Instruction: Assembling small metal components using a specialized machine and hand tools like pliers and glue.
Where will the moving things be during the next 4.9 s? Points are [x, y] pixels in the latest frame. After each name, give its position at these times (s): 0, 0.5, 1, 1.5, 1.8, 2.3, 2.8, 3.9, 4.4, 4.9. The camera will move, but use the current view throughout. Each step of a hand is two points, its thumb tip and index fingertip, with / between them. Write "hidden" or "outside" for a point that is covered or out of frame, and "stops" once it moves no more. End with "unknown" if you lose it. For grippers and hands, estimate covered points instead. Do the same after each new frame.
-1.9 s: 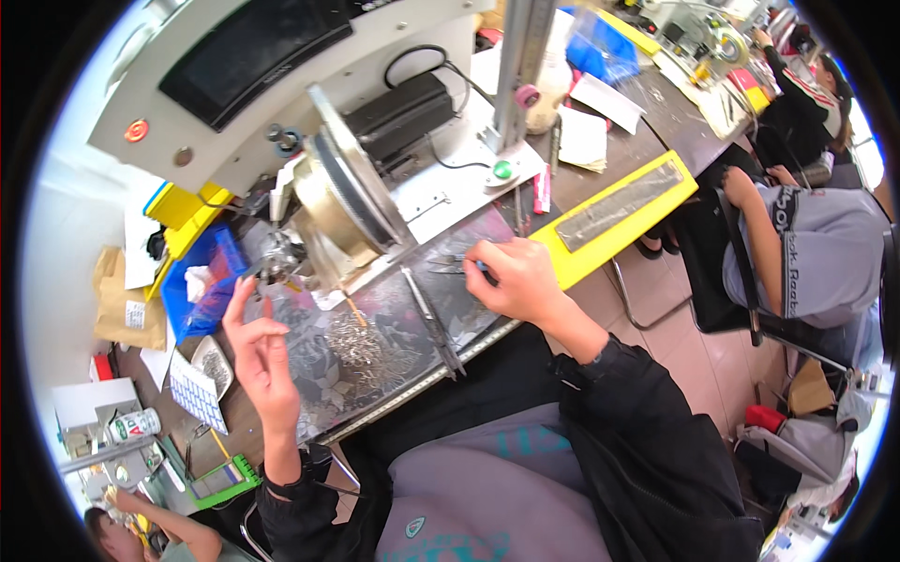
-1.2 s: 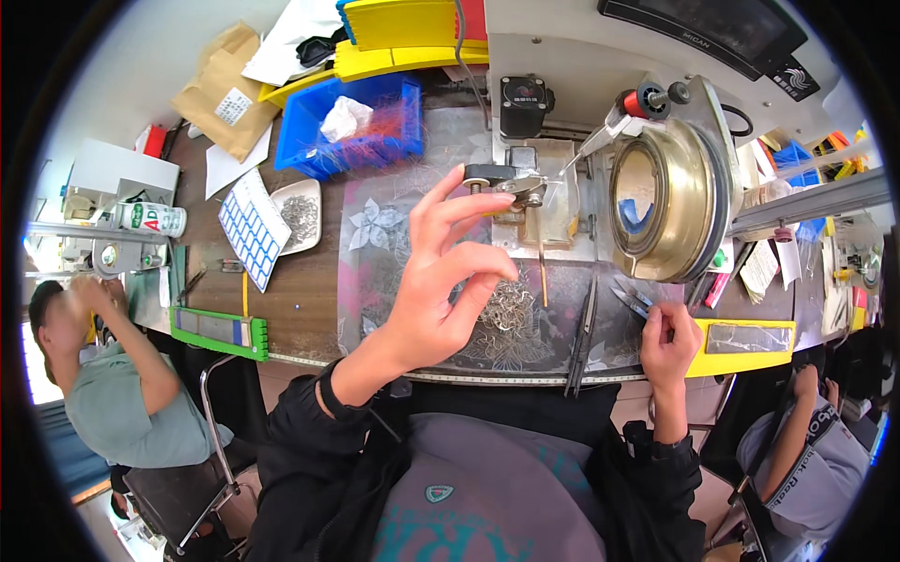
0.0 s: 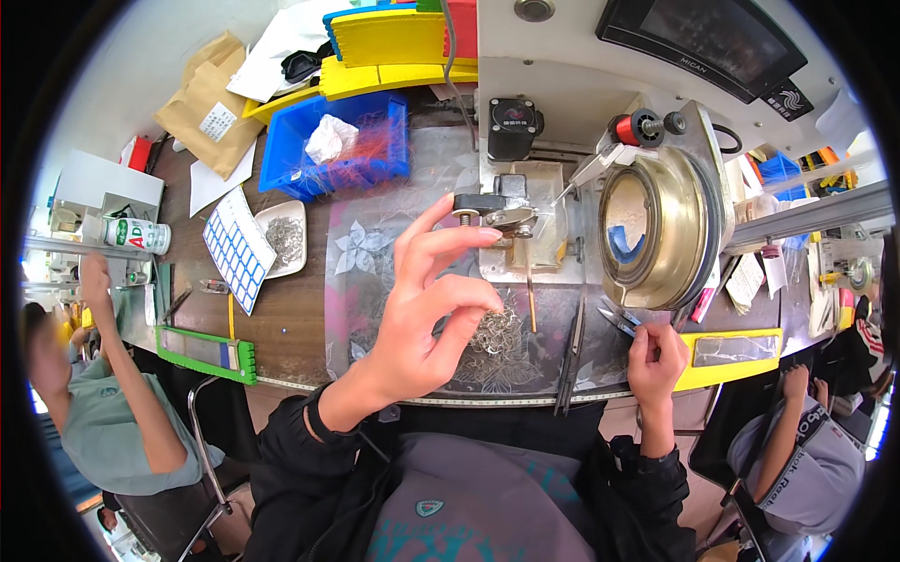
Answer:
left hand: [483, 304]/[495, 308] [449, 264]/[465, 264] [444, 230]/[457, 221] [445, 216]/[451, 178] [466, 235]/[467, 186] [469, 232]/[467, 187] [469, 234]/[467, 188] [464, 228]/[461, 184] [462, 226]/[460, 184] unknown

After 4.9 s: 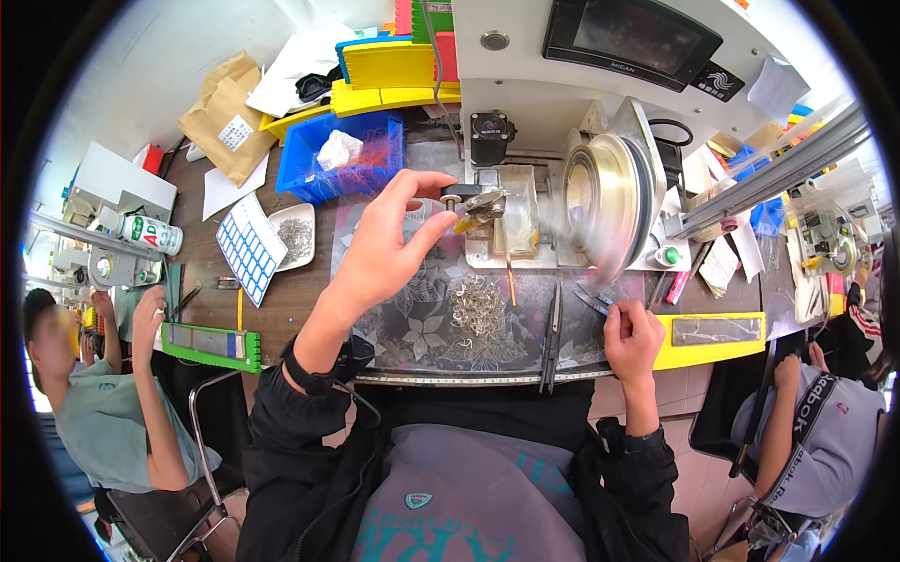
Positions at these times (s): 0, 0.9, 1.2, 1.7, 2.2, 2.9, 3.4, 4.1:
blue thread snips: [600, 305] [601, 301] [595, 303] [596, 297] [602, 297] [603, 304] [604, 321] [563, 357]
right hand: [613, 310]/[615, 312] [615, 307]/[617, 310] [606, 308]/[610, 313] [614, 301]/[618, 306] [615, 298]/[619, 304] [612, 307]/[618, 308] [606, 317]/[615, 303] [561, 348]/[549, 343]

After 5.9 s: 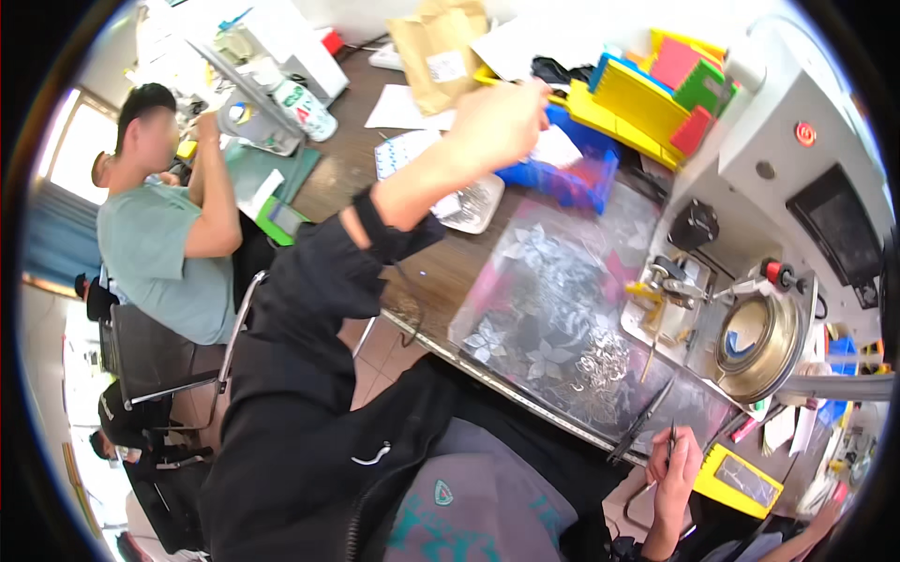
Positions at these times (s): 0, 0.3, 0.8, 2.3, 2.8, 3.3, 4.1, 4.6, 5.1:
blue thread snips: [671, 447] hidden hidden [694, 441] [690, 448] [690, 444] hidden hidden hidden
slim green tool: hidden hidden hidden hidden hidden [357, 102] [79, 277] [86, 310] [93, 301]
left hand: [545, 116]/[545, 109] [579, 145]/[585, 118] [632, 295]/[655, 257] [411, 198]/[416, 192] [404, 146]/[404, 141] [328, 106]/[324, 105] [91, 296]/[95, 291] [96, 319]/[98, 317] [99, 311]/[103, 308]
right hand: [683, 434]/[657, 447] [694, 443]/[694, 437] [698, 423]/[718, 418] [697, 431]/[711, 419] [692, 439]/[706, 429] [693, 435]/[704, 425] [700, 419]/[717, 411] [711, 413]/[728, 403] [718, 424]/[737, 414]

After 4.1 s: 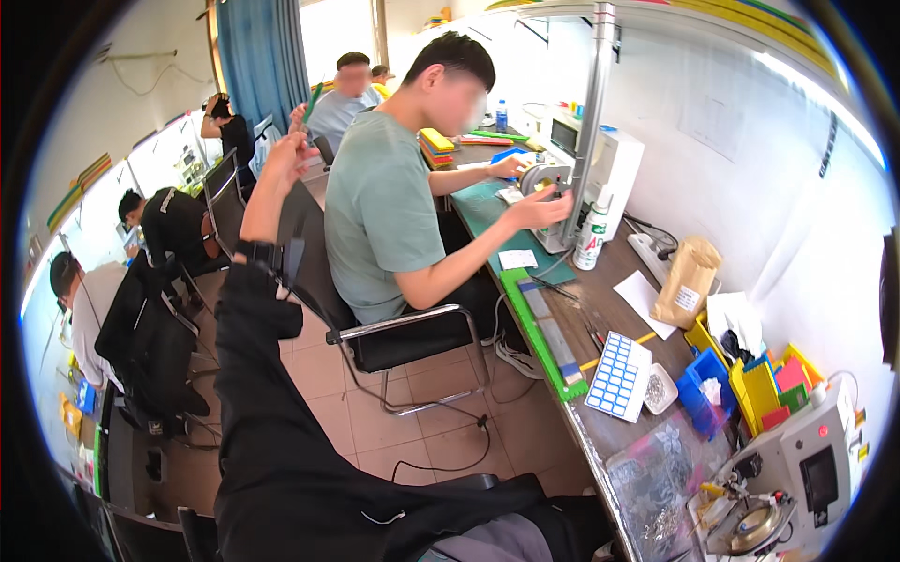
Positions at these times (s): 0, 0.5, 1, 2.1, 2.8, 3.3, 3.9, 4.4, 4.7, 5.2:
small metal piece with red thread: hidden hidden hidden hidden [731, 502] [738, 502] [736, 501] [709, 520] stops
slim green tool: [311, 105] [258, 130] [268, 134] hidden hidden hidden hidden hidden hidden hidden
left hand: [301, 133]/[308, 136] [258, 147]/[259, 149] [264, 146]/[268, 150] [440, 209]/[452, 211] [696, 497]/[720, 479] [703, 497]/[724, 482] [693, 484]/[698, 477] [704, 514]/[717, 505] [709, 518]/[713, 513] [706, 507]/[716, 509]
right hand: outside outside outside outside [729, 503]/[727, 503] [738, 504]/[739, 503] [736, 502]/[738, 506] [714, 524]/[716, 527] [713, 523]/[715, 525] [700, 551]/[695, 557]

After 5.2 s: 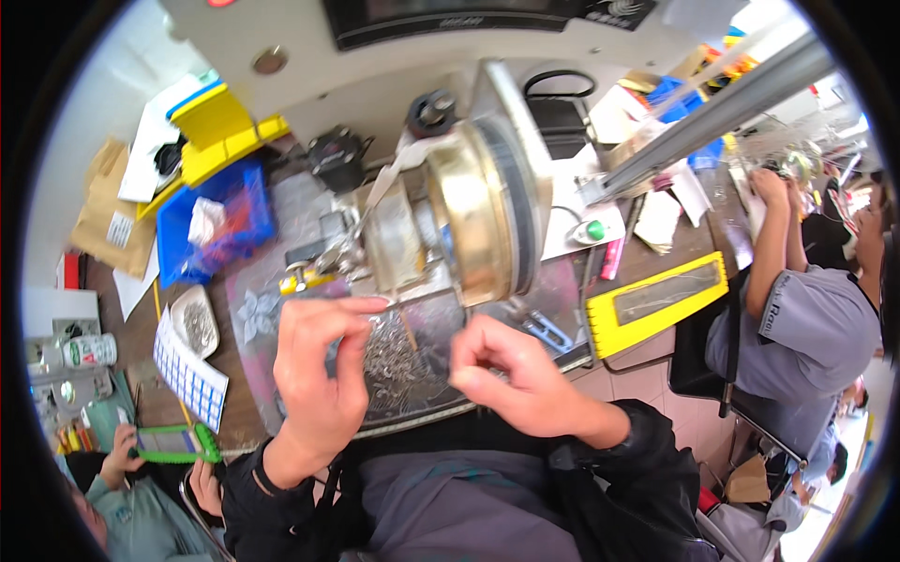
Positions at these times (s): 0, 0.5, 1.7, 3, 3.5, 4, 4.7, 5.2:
translucent glue bottle: hidden hidden [547, 306] [517, 327] [508, 331] [643, 290] [725, 131] hidden
small metal piece with red thread: [377, 318] hidden [394, 319] [405, 321] [404, 323] hidden hidden [383, 312]
left hand: [357, 327]/[359, 326] [348, 321]/[352, 316] [379, 323]/[371, 316] [381, 324]/[373, 317] [376, 324]/[373, 316] [368, 324]/[362, 319] unknown
right hand: [453, 368]/[465, 366] [682, 133]/[698, 123] [577, 365]/[541, 233] [607, 438]/[539, 229] [562, 422]/[525, 260] [647, 295]/[630, 262] [720, 118]/[726, 106] [636, 306]/[620, 272]

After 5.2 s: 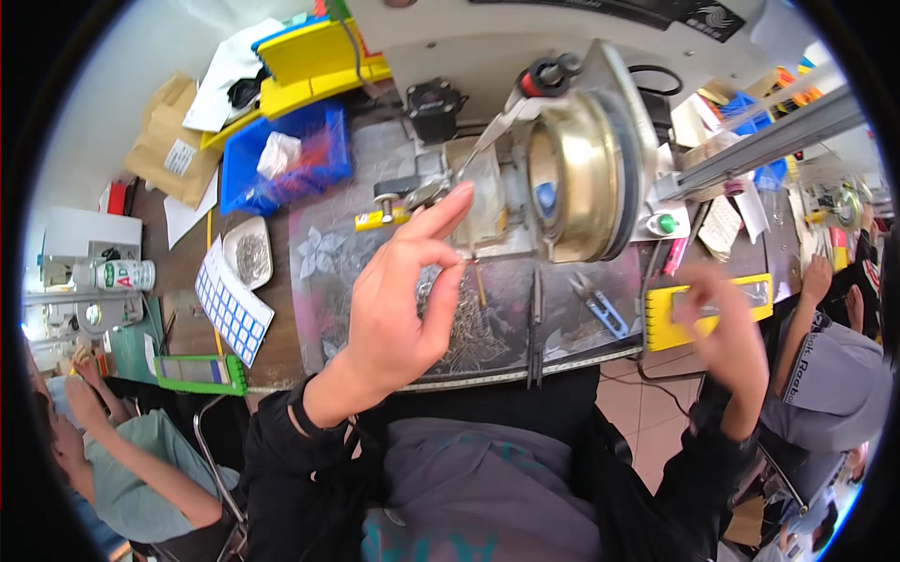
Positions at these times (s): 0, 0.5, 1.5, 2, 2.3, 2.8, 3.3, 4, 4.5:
black utility knife: [536, 326] [559, 341] [571, 361] [532, 342] [524, 346] [507, 359] [560, 364] [515, 312] [515, 312]
small metal piece with red thread: [468, 261] [474, 265] [486, 273] [487, 274] [488, 274] [492, 277] [496, 279] [490, 266] [455, 183]
right hand: [694, 309]/[686, 273] [549, 391]/[547, 376] [500, 396]/[528, 335] [476, 370]/[507, 295] [466, 365]/[499, 299] [458, 349]/[486, 297] [497, 388]/[536, 332] [590, 322]/[556, 280] [650, 375]/[630, 324]

